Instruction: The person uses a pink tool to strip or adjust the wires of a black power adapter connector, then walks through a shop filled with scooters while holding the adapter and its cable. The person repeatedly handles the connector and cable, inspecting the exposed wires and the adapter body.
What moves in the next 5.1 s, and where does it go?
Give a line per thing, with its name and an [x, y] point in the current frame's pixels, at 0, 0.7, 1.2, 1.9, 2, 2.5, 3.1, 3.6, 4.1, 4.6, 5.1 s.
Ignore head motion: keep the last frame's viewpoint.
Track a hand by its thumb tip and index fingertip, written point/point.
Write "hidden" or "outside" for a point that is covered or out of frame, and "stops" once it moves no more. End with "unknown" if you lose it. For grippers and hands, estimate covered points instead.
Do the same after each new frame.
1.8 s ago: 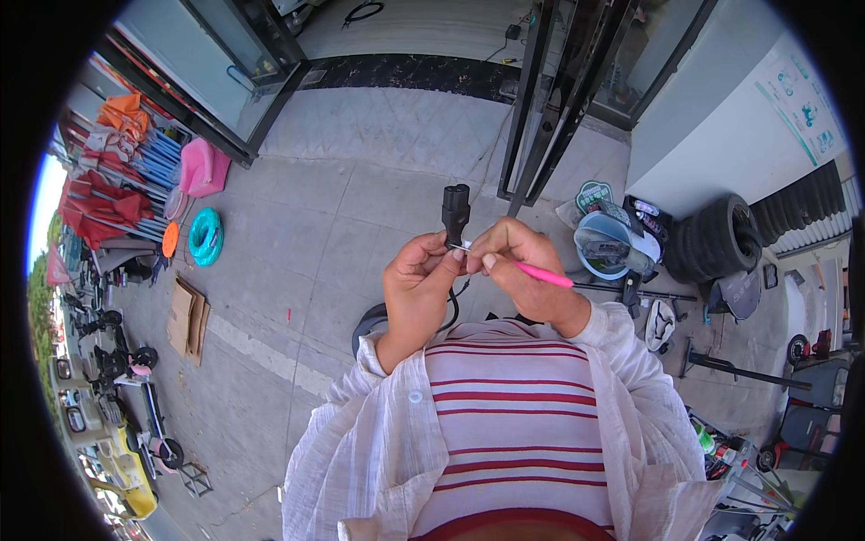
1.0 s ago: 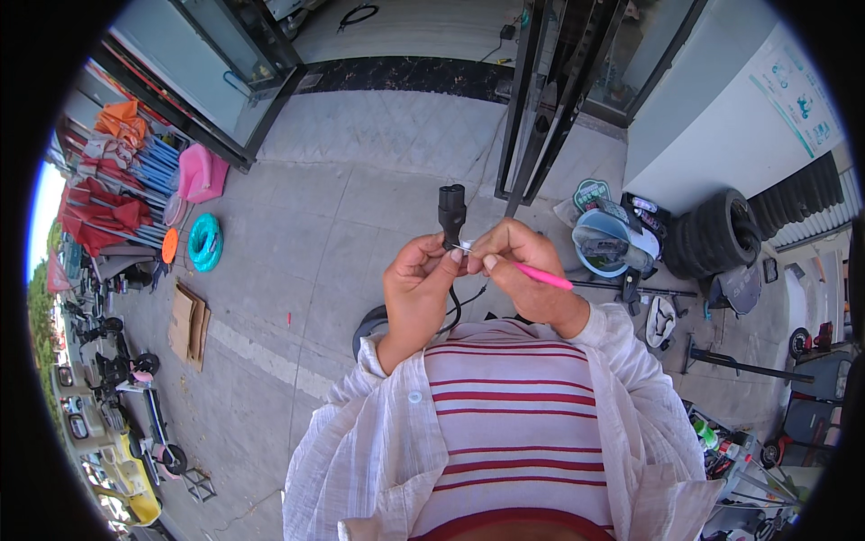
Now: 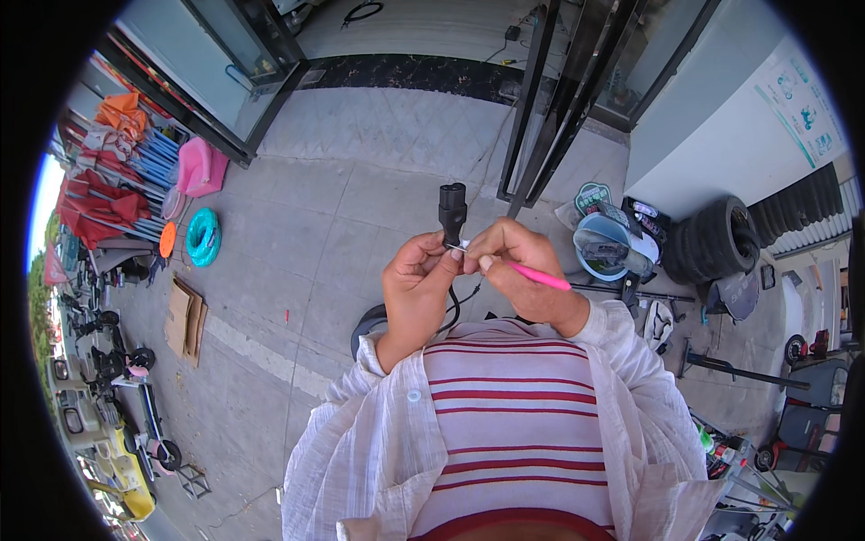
black adapter connector with cable: [453, 211] [443, 209] [457, 221] [461, 227] [461, 225] [459, 219] [453, 218] [444, 215] [452, 217] [457, 224] [460, 222]
pink-handled tool: [527, 272] [521, 292] [528, 301] [532, 299] [532, 299] [534, 294] [526, 291] [520, 290] [522, 290] [528, 291] [533, 291]
left hand: [453, 253]/[450, 234] [449, 253]/[439, 233] [454, 266]/[446, 243] [460, 268]/[453, 247] [462, 268]/[455, 248] [460, 263]/[454, 244] [456, 262]/[453, 244] [450, 258]/[449, 243] [453, 262]/[451, 247] [458, 263]/[453, 246] [461, 265]/[456, 245]

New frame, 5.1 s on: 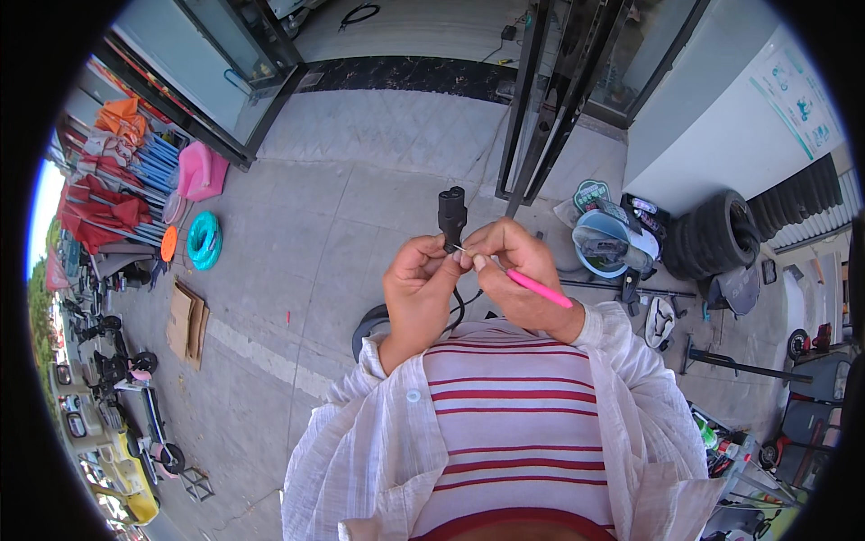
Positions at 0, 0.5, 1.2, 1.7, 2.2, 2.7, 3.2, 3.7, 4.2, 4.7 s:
pink-handled tool: [524, 281] [528, 280] [531, 273] [528, 272] [529, 269] [526, 256] [536, 258] [531, 297] [562, 281] [549, 282]
right hand: [477, 262]/[479, 257] [480, 262]/[484, 259] [479, 261]/[482, 260] [478, 258]/[481, 257] [480, 257]/[482, 258] [477, 250]/[479, 252] [484, 255]/[486, 258] [481, 276]/[489, 271] [513, 254]/[515, 252] [496, 271]/[481, 259]

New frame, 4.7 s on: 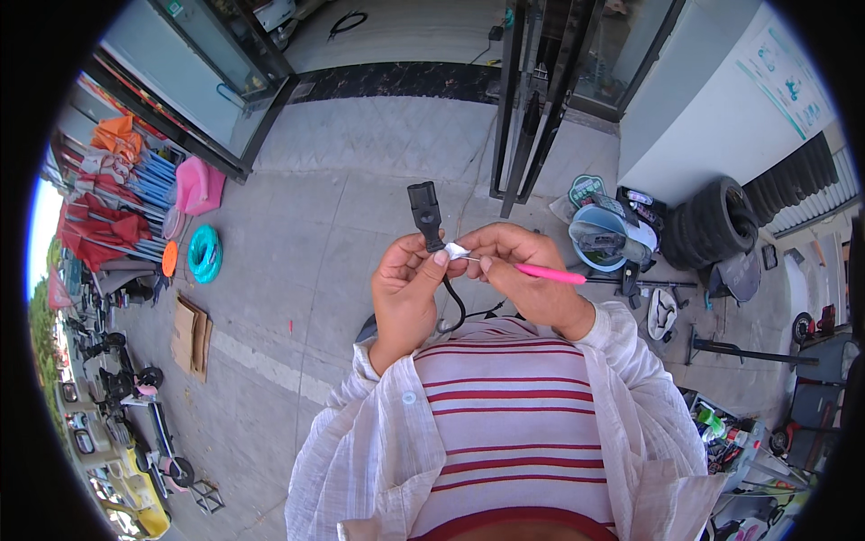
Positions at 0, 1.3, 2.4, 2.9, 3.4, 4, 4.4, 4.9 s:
black adapter connector with cable: [426, 212] [459, 219] [471, 222] [469, 226] [479, 230] [433, 203] [443, 206] [442, 204]
pink-handled tool: [535, 270] [534, 286] [537, 292] [546, 295] [544, 303] [581, 262] [502, 253] [510, 229]
white plastic label: [457, 250] [466, 249] [476, 252] [482, 254] [477, 265] [468, 242] [462, 246] [490, 242]
left hand: [438, 255]/[433, 237] [457, 269]/[447, 242] [466, 273]/[457, 249] [464, 275]/[461, 253] [466, 277]/[463, 254] [438, 242]/[445, 230] [442, 242]/[444, 230] [445, 240]/[446, 224]
right hand: [482, 262]/[466, 251] [481, 272]/[468, 267] [486, 273]/[477, 266] [492, 278]/[482, 273] [489, 289]/[479, 288] [528, 232]/[503, 220] [470, 250]/[473, 231] [501, 236]/[509, 231]

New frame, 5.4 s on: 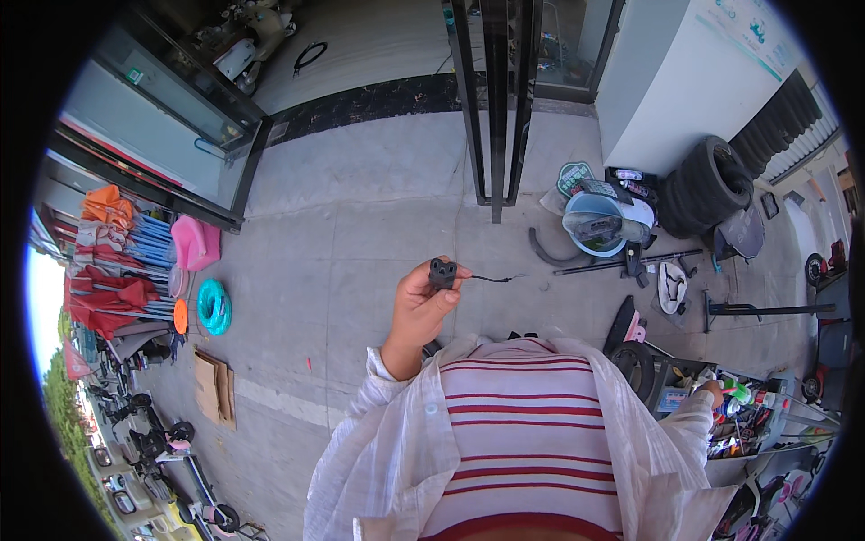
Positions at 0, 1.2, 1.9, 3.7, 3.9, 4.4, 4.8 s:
black adapter connector with cable: [442, 273] [557, 222] [545, 185] [659, 474] [653, 504] [637, 536] outside
pink-handled tool: hidden [675, 328] [694, 353] [426, 493] [407, 490] outside outside
left hand: [457, 291]/[462, 268] [576, 230]/[575, 217] [490, 166]/[497, 175] [653, 484]/[647, 483] [646, 515]/[639, 515] [677, 513]/[669, 516] [683, 512]/[671, 518]
right hand: [713, 388]/[714, 393] [665, 325]/[652, 327] [690, 343]/[685, 334] [438, 494]/[434, 485] [420, 492]/[419, 483] outside outside

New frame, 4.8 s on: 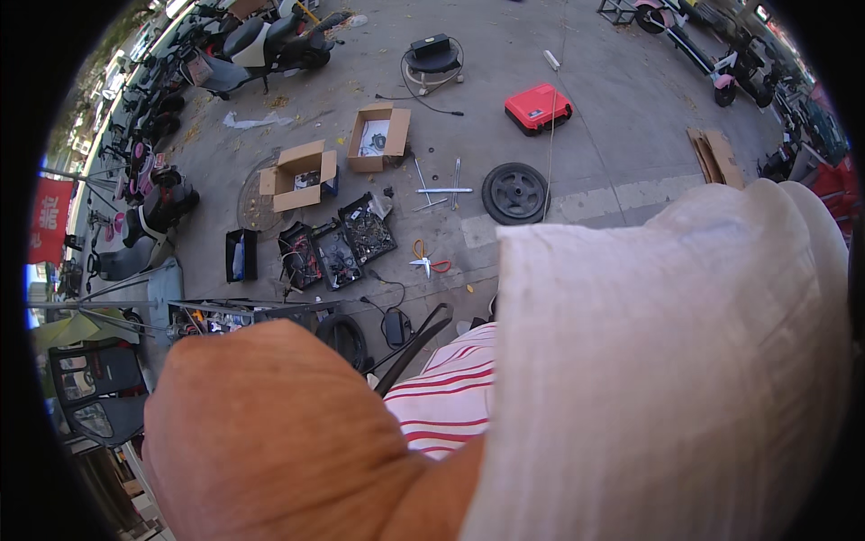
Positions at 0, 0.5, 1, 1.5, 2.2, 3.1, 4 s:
black adapter connector with cable: [280, 323] [273, 278] [348, 145] [352, 74] [391, 19] [404, 88] [403, 65]
pink-handled tool: [490, 231] [588, 168] [602, 155] [565, 94] [502, 25] [473, 106] [466, 97]
left hand: [242, 356]/[249, 342] [275, 276]/[285, 269] [352, 138]/[363, 139] [361, 67]/[367, 71] [390, 2]/outside [410, 54]/[414, 59] [403, 64]/[403, 66]
right hand: [356, 472]/[355, 432] [585, 179]/[596, 180] [595, 151]/[598, 155] [554, 83]/[556, 86] [487, 15]/[488, 16] [469, 104]/[470, 108] [460, 111]/[458, 104]

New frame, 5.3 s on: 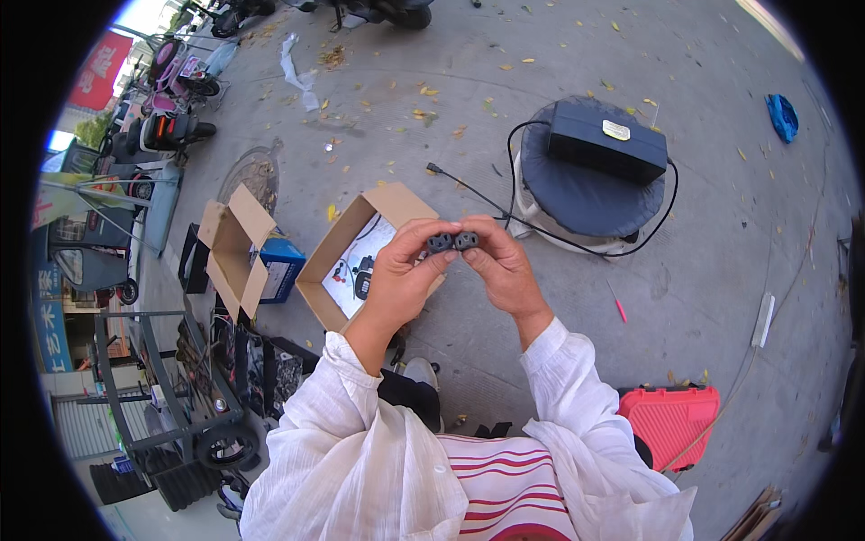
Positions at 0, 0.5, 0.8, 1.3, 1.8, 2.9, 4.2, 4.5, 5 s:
black charger output plug with cord: [465, 241] [467, 244] [486, 235] [485, 225] [469, 232] stops
right hand: [464, 255]/[458, 231] [466, 257]/[458, 236] [473, 246]/[487, 213] [485, 238]/[488, 221] [474, 242]/[468, 223] stops

